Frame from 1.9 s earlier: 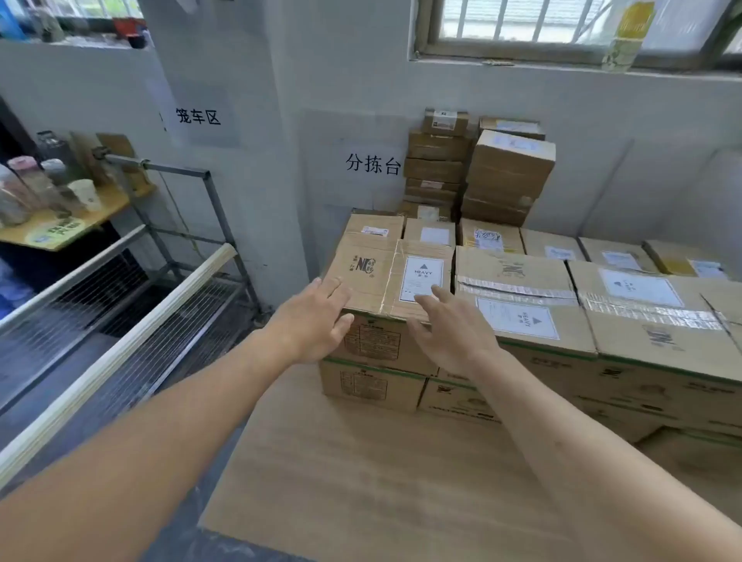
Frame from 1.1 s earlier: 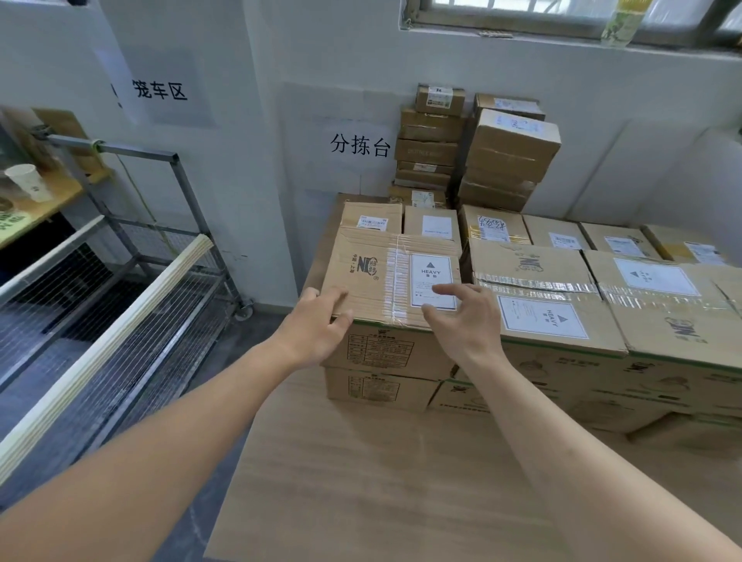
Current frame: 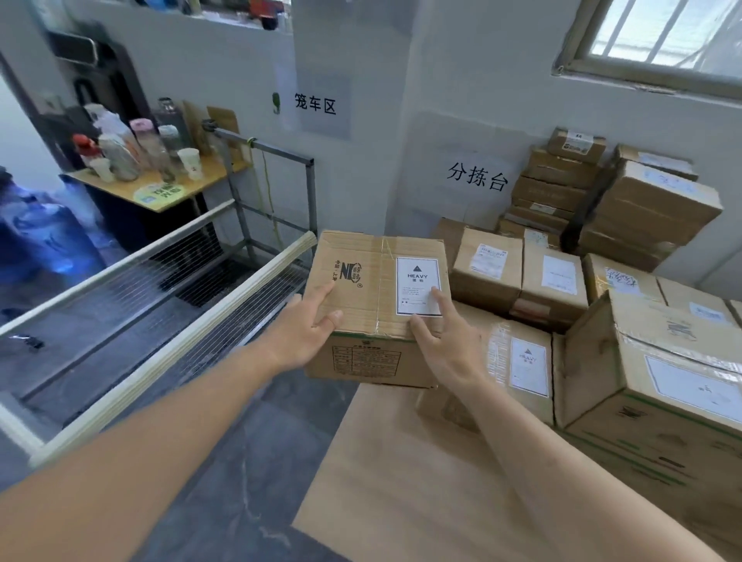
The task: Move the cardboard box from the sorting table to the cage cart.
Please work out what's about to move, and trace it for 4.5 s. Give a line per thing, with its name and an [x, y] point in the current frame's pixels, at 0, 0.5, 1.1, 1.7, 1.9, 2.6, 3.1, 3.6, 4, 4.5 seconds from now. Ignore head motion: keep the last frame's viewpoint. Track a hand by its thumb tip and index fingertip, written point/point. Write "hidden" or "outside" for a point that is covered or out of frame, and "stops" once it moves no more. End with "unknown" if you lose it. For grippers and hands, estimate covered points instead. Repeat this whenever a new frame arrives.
cardboard box with HEAVY label: [377, 304] [242, 273] [225, 230] [230, 209] [231, 206] [237, 221] [241, 257] [242, 267] [244, 266] [248, 252]
left hand: [339, 309]/[331, 279] [189, 272]/[190, 247] [189, 226]/[185, 213] [207, 206]/[202, 199] [212, 203]/[206, 200] [226, 224]/[214, 226] [238, 267]/[226, 264] [245, 281]/[231, 275] [249, 284]/[238, 272] [239, 266]/[236, 259]
right hand: [415, 312]/[437, 284] [261, 273]/[290, 247] [241, 221]/[261, 207] [244, 195]/[257, 189] [246, 194]/[256, 188] [249, 212]/[250, 208] [254, 254]/[254, 247] [258, 267]/[255, 257] [256, 269]/[254, 260] [248, 258]/[249, 257]

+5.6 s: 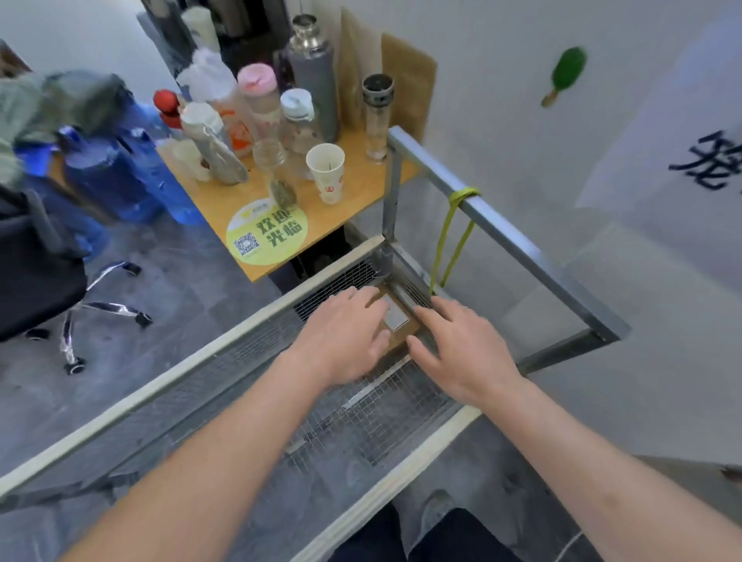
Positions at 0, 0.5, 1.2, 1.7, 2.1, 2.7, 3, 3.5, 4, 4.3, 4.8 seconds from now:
left hand: [390, 327]/[388, 295] [521, 339]/[520, 286] outside unknown
right hand: [409, 333]/[415, 303] [549, 367]/[545, 318] outside unknown

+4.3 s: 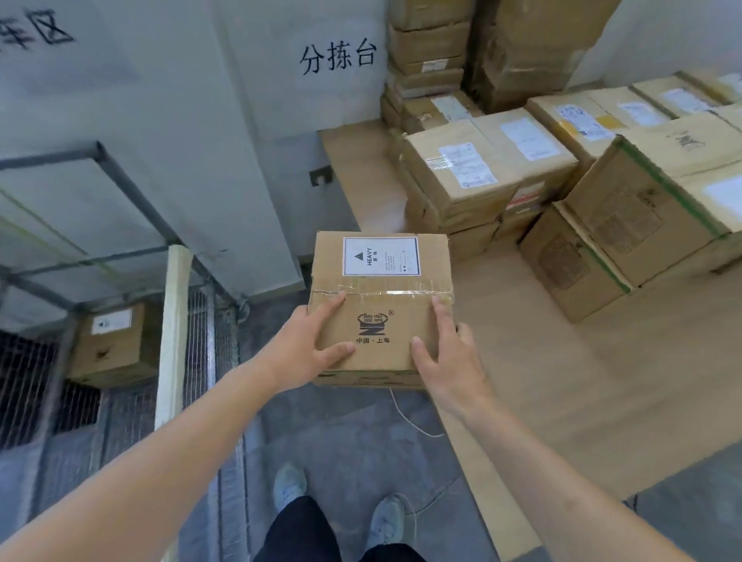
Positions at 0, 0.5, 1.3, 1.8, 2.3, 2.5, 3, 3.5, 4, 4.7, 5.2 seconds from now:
cardboard box with HEAVY label: [381, 307] [210, 286] [57, 263] [48, 284] [84, 320] [104, 321] [144, 324] [169, 330] [180, 328] [164, 324] [164, 324]
left hand: [353, 341]/[340, 289] [175, 321]/[157, 275] [48, 294]/[14, 279] [67, 308]/[30, 312] [91, 332]/[72, 343] [107, 330]/[91, 341] [168, 329]/[138, 341] [191, 343]/[153, 343] [198, 348]/[168, 341] [157, 342]/[148, 337] [68, 315]/[61, 314]
right hand: [417, 334]/[441, 293] [238, 297]/[253, 256] [91, 252]/[83, 219] [80, 264]/[61, 243] [94, 298]/[82, 286] [107, 300]/[97, 289] [171, 300]/[136, 302] [191, 308]/[156, 310] [198, 317]/[175, 309] [162, 319]/[155, 319] [76, 303]/[80, 299]

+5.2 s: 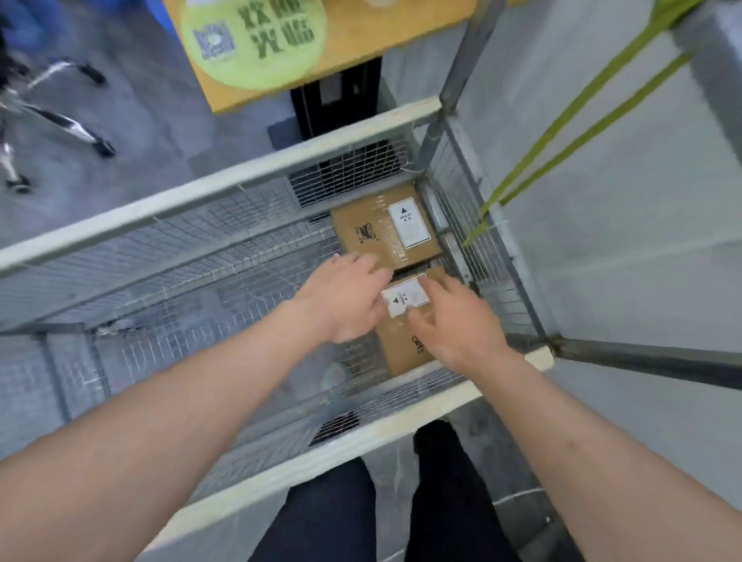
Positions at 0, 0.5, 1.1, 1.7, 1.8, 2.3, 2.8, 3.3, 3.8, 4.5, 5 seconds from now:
left hand: [386, 296]/[388, 267] [512, 267]/[527, 174] unknown
right hand: [409, 302]/[420, 278] [545, 294]/[566, 206] unknown

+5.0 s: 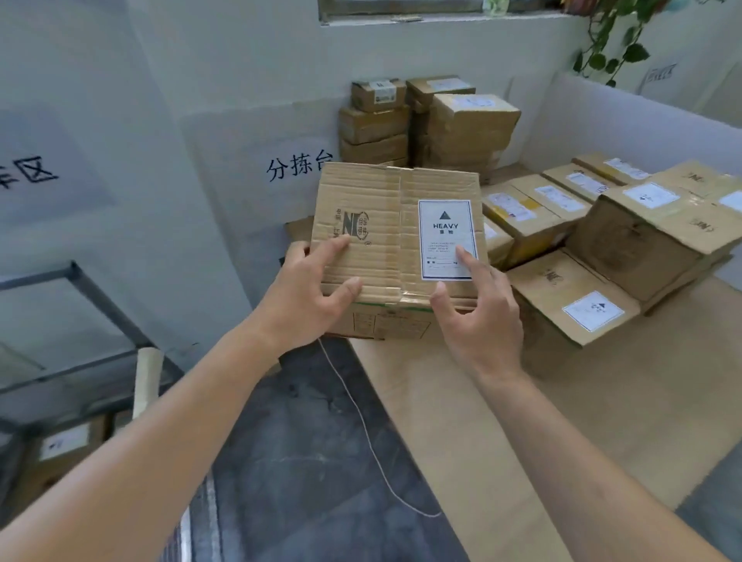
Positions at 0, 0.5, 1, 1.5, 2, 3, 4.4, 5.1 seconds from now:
cardboard box with HEAVY label: [398, 247] [224, 298] [112, 347] [38, 414] [10, 486] outside outside outside
left hand: [358, 276]/[347, 233] [136, 342]/[123, 301] [38, 378]/[8, 356] outside outside outside outside outside
right hand: [442, 281]/[462, 247] [221, 323]/[240, 281] [113, 336]/[124, 303] [49, 377]/[42, 353] outside [39, 530]/[5, 533] [61, 536]/[33, 544] outside

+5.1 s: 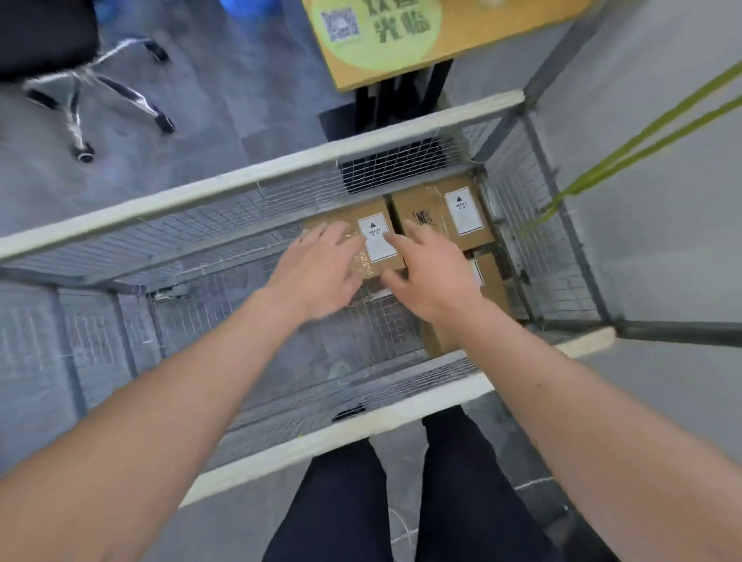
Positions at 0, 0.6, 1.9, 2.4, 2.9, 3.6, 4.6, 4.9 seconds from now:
left hand: [360, 267]/[362, 231] [582, 324]/[578, 237] unknown
right hand: [383, 263]/[387, 229] [661, 330]/[653, 251] unknown

